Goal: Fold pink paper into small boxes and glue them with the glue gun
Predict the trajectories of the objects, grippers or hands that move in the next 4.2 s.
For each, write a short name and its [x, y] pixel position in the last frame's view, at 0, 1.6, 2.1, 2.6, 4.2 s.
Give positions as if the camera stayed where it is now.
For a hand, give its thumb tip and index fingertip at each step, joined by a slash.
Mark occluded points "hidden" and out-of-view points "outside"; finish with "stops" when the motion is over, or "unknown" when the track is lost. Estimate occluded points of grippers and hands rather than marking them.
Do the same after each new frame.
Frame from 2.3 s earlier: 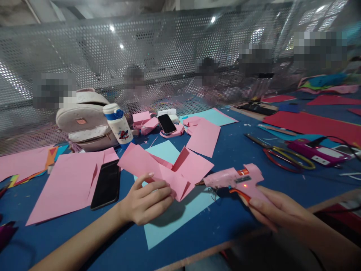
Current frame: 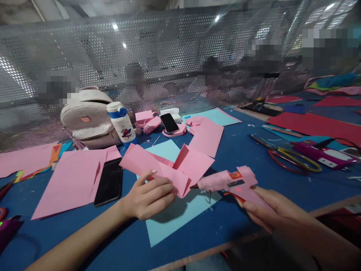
pink hot glue gun: [234, 183] [240, 182] [243, 179] hidden [249, 181]
right hand: [235, 198]/[258, 221] [242, 198]/[262, 218] [245, 195]/[259, 211] unknown

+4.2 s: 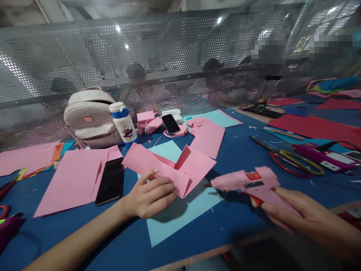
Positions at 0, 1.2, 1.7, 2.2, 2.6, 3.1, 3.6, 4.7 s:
pink hot glue gun: [252, 183] [256, 147] [261, 148] stops
partly folded pink paper box: [170, 169] [169, 168] [170, 168] [169, 158] [173, 151] [169, 155] [156, 161] [158, 162]
left hand: [169, 196]/[175, 195] [168, 196]/[173, 195] [169, 197]/[174, 196] [156, 170]/[159, 168] [157, 141]/[167, 137] [164, 158]/[161, 158] [160, 160]/[159, 161] [164, 158]/[163, 159]
right hand: [252, 199]/[262, 214] [254, 159]/[254, 156] [251, 174]/[247, 162] [195, 157]/[195, 159] [191, 157]/[188, 159] [184, 149]/[184, 152] [169, 158]/[169, 158] [170, 158]/[170, 156]

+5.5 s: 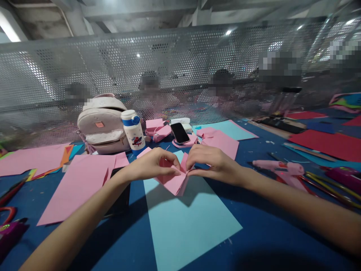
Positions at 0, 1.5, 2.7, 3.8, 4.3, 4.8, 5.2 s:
right hand: [187, 176]/[187, 172] [187, 177]/[187, 174] [184, 178]/[184, 180] [182, 185]/[183, 183] stops

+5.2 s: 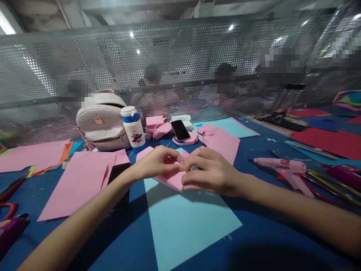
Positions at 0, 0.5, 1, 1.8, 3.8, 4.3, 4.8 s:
partly folded pink paper box: [172, 177] [172, 177] [172, 177] [172, 177] [179, 169] [178, 169] [182, 177]
right hand: [183, 184]/[183, 182] [183, 183]/[183, 182] [182, 183]/[184, 182] [183, 184]/[183, 182] [195, 153]/[196, 152] [202, 164]/[198, 157] [204, 176]/[203, 178]

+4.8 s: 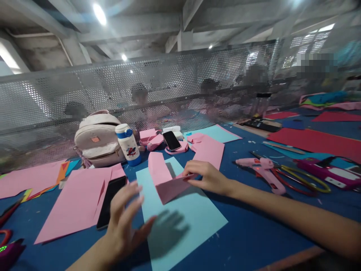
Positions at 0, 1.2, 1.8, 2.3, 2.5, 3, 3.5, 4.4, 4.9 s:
partly folded pink paper box: [168, 181] [169, 178] [165, 181] [165, 184] [164, 183] [155, 180] [149, 179] [153, 179] [156, 182]
right hand: [186, 178]/[185, 180] [191, 184]/[186, 187] [187, 189]/[185, 186] [186, 196]/[177, 193] [185, 193]/[179, 187] [170, 201]/[168, 191] [163, 201]/[164, 197] [168, 202]/[169, 200] [172, 203]/[174, 204]

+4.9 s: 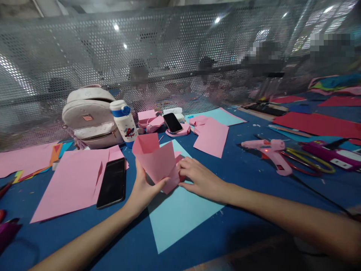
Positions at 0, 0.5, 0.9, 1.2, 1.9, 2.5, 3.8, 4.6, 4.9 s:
partly folded pink paper box: [160, 163] [163, 163] [163, 164] [164, 164] [159, 155] [156, 156] [159, 157] stops
left hand: [167, 176]/[152, 157] [170, 177]/[153, 154] [170, 177]/[152, 152] [171, 178]/[152, 152] [165, 170]/[151, 151] [157, 164]/[149, 153] stops
right hand: [178, 183]/[180, 184] [176, 184]/[174, 184] [175, 182]/[173, 185] [176, 184]/[176, 186] [174, 175]/[181, 179] [175, 183]/[178, 174] [177, 177]/[180, 179] [178, 183]/[178, 183] [181, 182]/[180, 182]

